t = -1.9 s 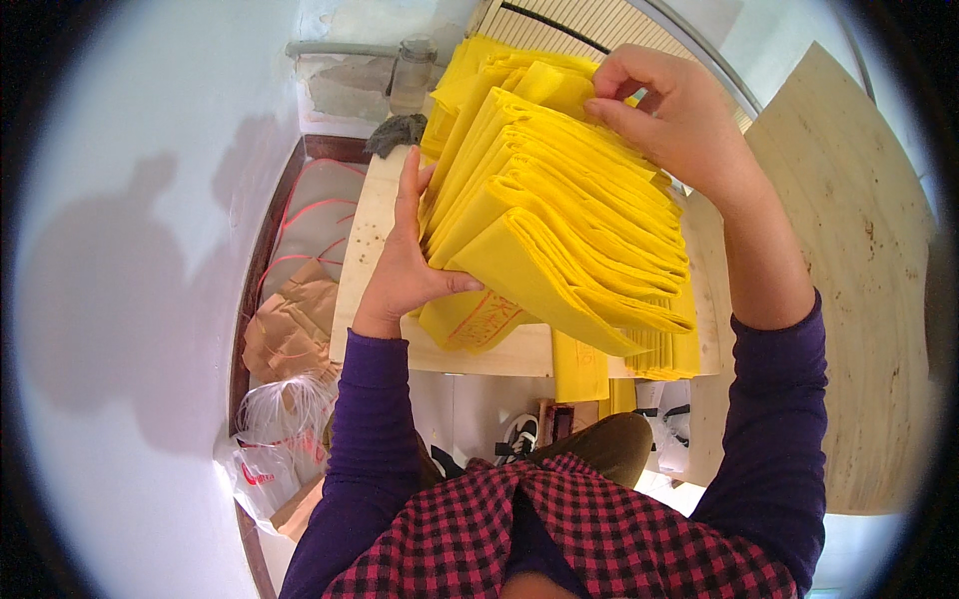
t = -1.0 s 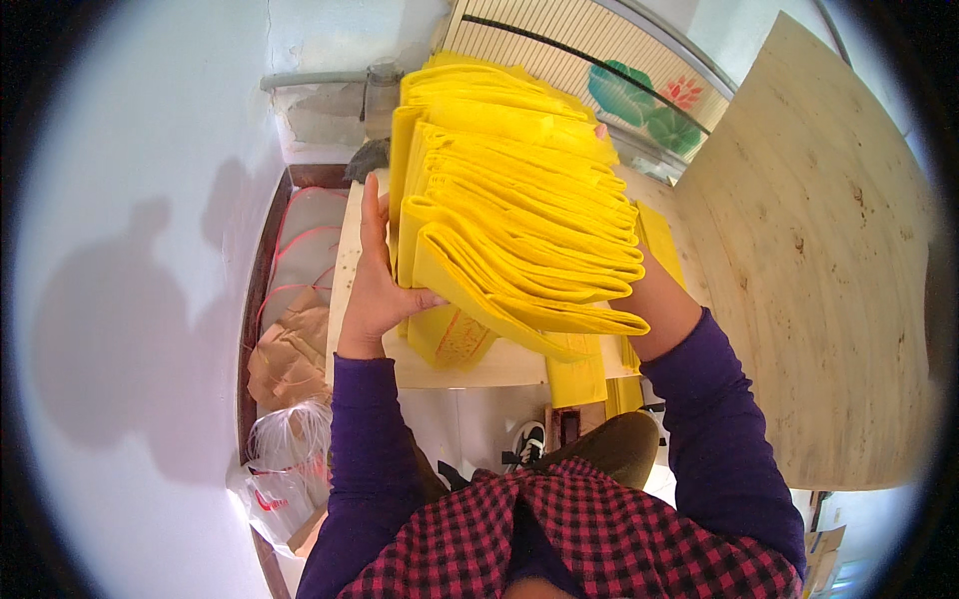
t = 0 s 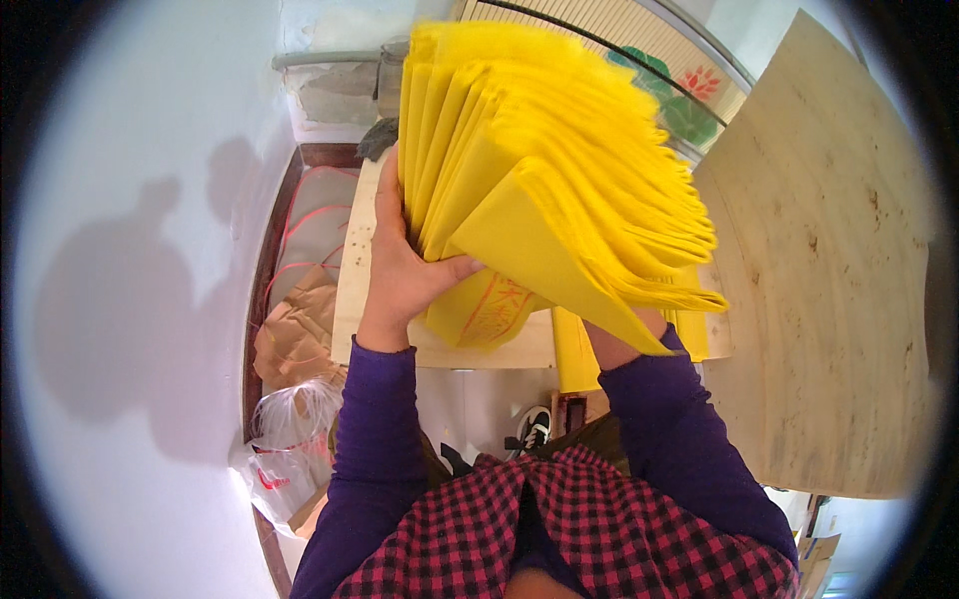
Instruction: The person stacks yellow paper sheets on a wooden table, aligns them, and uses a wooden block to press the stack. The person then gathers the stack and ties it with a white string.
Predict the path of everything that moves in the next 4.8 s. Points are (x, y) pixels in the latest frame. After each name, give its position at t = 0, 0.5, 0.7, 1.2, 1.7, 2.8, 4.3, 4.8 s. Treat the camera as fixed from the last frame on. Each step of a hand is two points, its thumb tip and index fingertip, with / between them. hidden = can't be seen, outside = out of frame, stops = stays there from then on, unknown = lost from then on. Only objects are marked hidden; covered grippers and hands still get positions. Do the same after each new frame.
thick stack of yellow paper with red print: (539, 187) (536, 197) (534, 202) (531, 206) (530, 203) (516, 191) (536, 241) (563, 264)
right hand: (578, 131)/(511, 130) (766, 125)/(658, 48) (701, 99)/outside (542, 131)/(504, 38) (667, 191)/(633, 158) (511, 242)/(505, 209) (509, 273)/(503, 236) (528, 266)/(520, 222)

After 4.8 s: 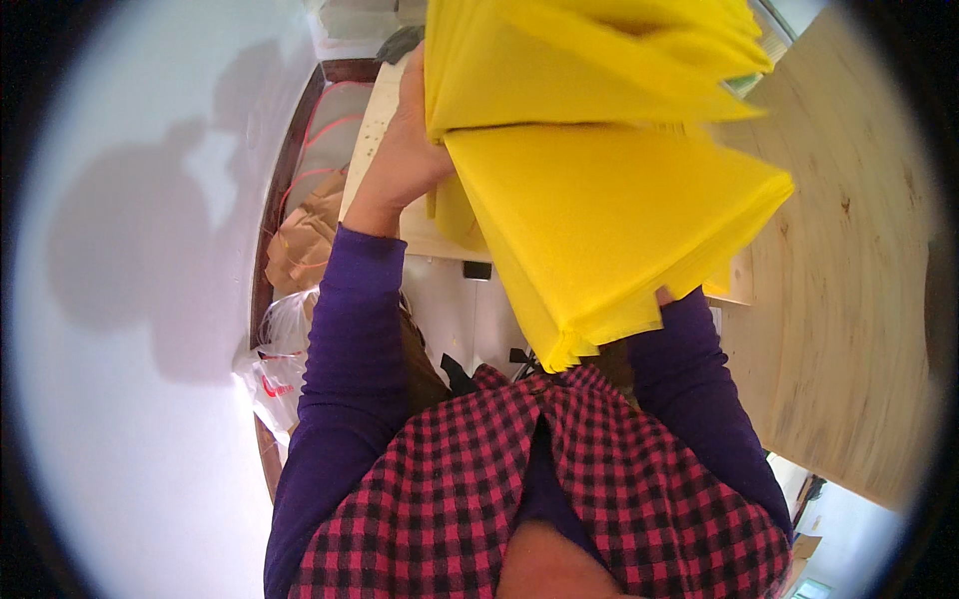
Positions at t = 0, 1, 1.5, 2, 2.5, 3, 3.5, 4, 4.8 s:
thick stack of yellow paper with red print: (577, 142) (470, 221) (466, 204) (469, 202) (463, 204) (452, 207) (444, 209) (438, 211) (431, 216)
left hand: (496, 139)/(445, 53) (454, 182)/(461, 188) (437, 173)/(432, 179) (430, 164)/(413, 140) (428, 169)/(404, 148) (414, 177)/(401, 154) (396, 180)/(388, 152) (406, 169)/(409, 159) (389, 174)/(404, 168)
right hand: (540, 140)/(534, 102) (485, 173)/(471, 204) (494, 162)/(481, 189) (497, 163)/(513, 148) (491, 160)/(511, 141) (525, 172)/(512, 161) (523, 163)/(501, 152) (480, 134)/(474, 152) (444, 138)/(460, 127)

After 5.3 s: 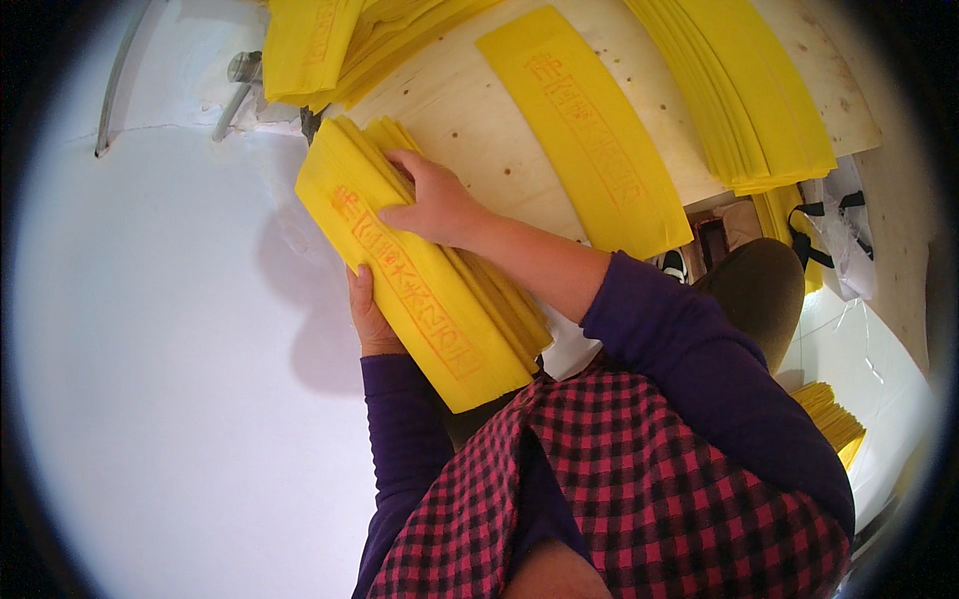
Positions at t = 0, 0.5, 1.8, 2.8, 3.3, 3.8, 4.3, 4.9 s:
thick stack of yellow paper with red print: (415, 267) (422, 262) (459, 243) (481, 234) (485, 229) (479, 231) (488, 216) (486, 216)
left hand: (357, 266)/(373, 235) (362, 259)/(368, 229) (364, 215)/(385, 205) (378, 206)/(378, 196) (385, 201)/(374, 191) (360, 198)/(375, 187) (384, 189)/(387, 180) (389, 192)/(394, 187)
right hand: (385, 211)/(392, 155) (394, 181)/(416, 143) (414, 140)/(423, 148) (434, 110)/(433, 122) (439, 111)/(438, 123) (437, 112)/(433, 124) (443, 112)/(446, 117) (446, 116)/(446, 124)

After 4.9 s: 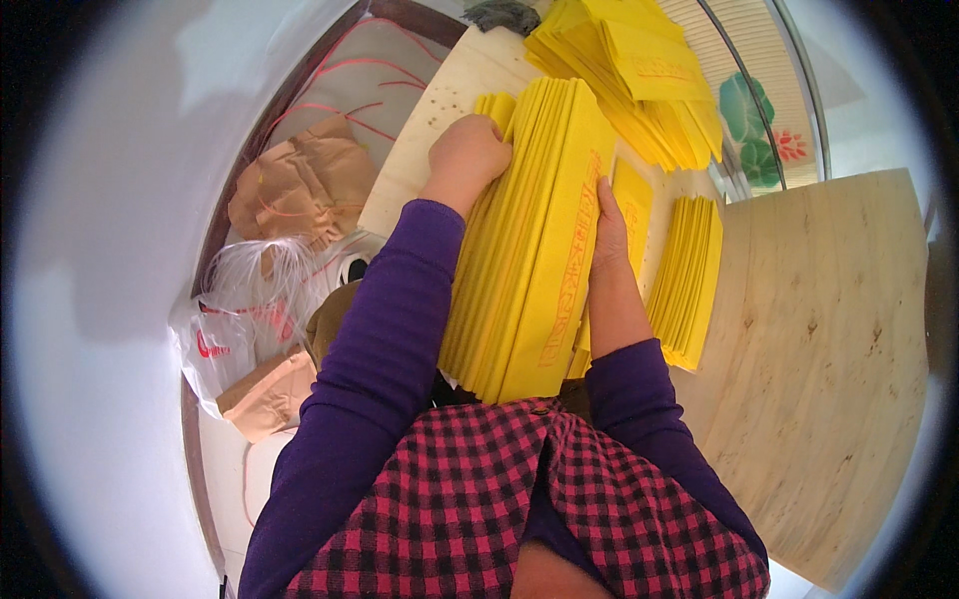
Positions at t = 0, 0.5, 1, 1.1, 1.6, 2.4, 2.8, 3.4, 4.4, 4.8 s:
thick stack of yellow paper with red print: (532, 243) (528, 240) (521, 239) (522, 239) (513, 243) (503, 236) (506, 238) (508, 239) (508, 228) (506, 218)
left hand: (499, 145)/(493, 142) (496, 141)/(490, 141) (483, 119)/(475, 106) (491, 109)/(474, 94) (479, 122)/(481, 125) (476, 124)/(497, 137) (413, 174)/(422, 161) (428, 299)/(459, 280) (430, 268)/(452, 268) (459, 283)/(471, 269)
right hand: (602, 179)/(574, 169) (602, 176)/(575, 166) (634, 187)/(577, 167) (633, 192)/(574, 171) (622, 199)/(559, 180) (598, 203)/(539, 183) (595, 296)/(564, 267) (542, 303)/(495, 280) (543, 301)/(496, 284) (535, 297)/(493, 276)

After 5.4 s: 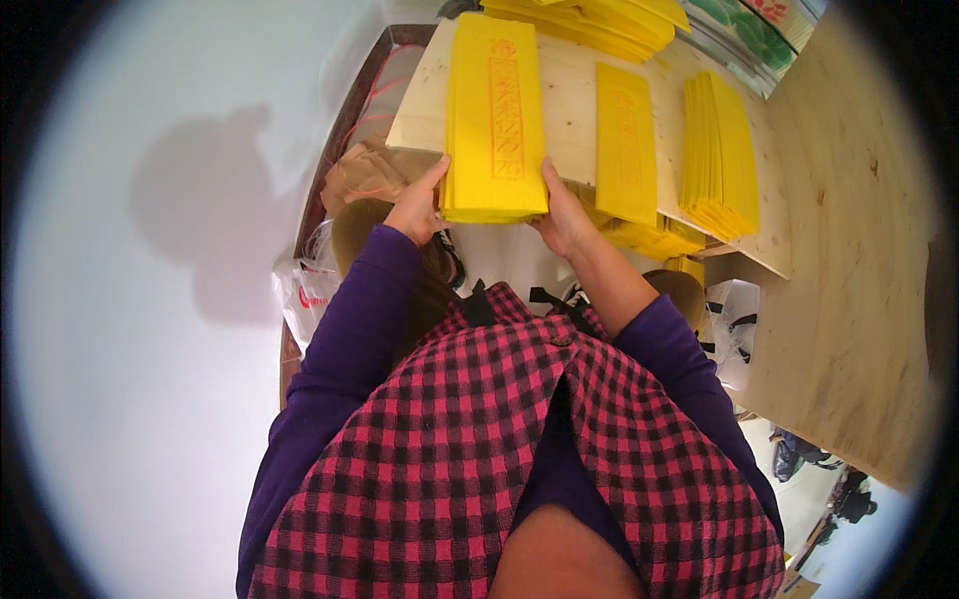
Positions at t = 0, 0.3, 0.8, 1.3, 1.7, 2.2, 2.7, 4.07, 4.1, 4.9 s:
bundle of white plastic strings: (318, 252) (318, 252) (318, 252) (318, 252) (318, 252) (318, 252) (318, 252) (319, 237) (314, 237) (294, 295)
left hand: (442, 157)/(462, 165) (442, 161)/(461, 168) (438, 159)/(465, 167) (446, 165)/(466, 171) (442, 169)/(462, 171) (435, 162)/(435, 161) (317, 225)/(323, 224) (302, 254)/(299, 241) (295, 255)/(292, 242) (277, 285)/(260, 268)
right hand: (548, 160)/(517, 167) (539, 163)/(513, 169) (536, 168)/(513, 177) (547, 120)/(564, 125) (530, 92)/(536, 96) (572, 119)/(570, 119) (624, 151)/(614, 148) (614, 179)/(607, 170) (599, 177)/(593, 166) (332, 304)/(335, 286)

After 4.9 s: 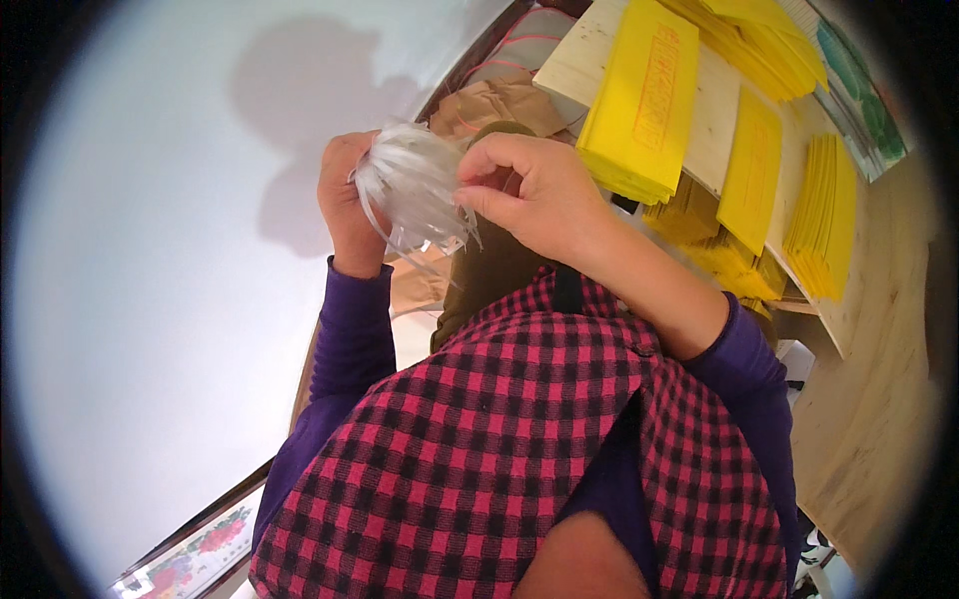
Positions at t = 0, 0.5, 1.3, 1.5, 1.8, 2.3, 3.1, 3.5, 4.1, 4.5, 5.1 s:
bundle of white plastic strings: (411, 183) (418, 188) (429, 177) (430, 177) (427, 181) (404, 164) hidden hidden hidden hidden hidden
single white plastic string: hidden hidden hidden hidden (482, 143) (649, 135) (697, 244) (652, 245) (654, 175) (669, 164) (668, 169)
left hand: (395, 165)/(384, 139) (382, 156)/(376, 133) (383, 149)/(374, 126) (379, 143)/(374, 124) (374, 147)/(371, 127) (345, 127)/(341, 112) (669, 253)/(688, 242) (571, 228)/(561, 243) (532, 120)/(534, 112) (585, 88)/(589, 102) (561, 92)/(567, 108)
right hand: (466, 198)/(475, 180) (539, 170)/(536, 179) (498, 162)/(507, 143) (487, 170)/(495, 156) (520, 162)/(521, 171) (845, 256)/(832, 260) (720, 269)/(714, 272) (732, 272)/(728, 282) (668, 198)/(660, 203) (666, 165)/(651, 165) (659, 181)/(654, 183)

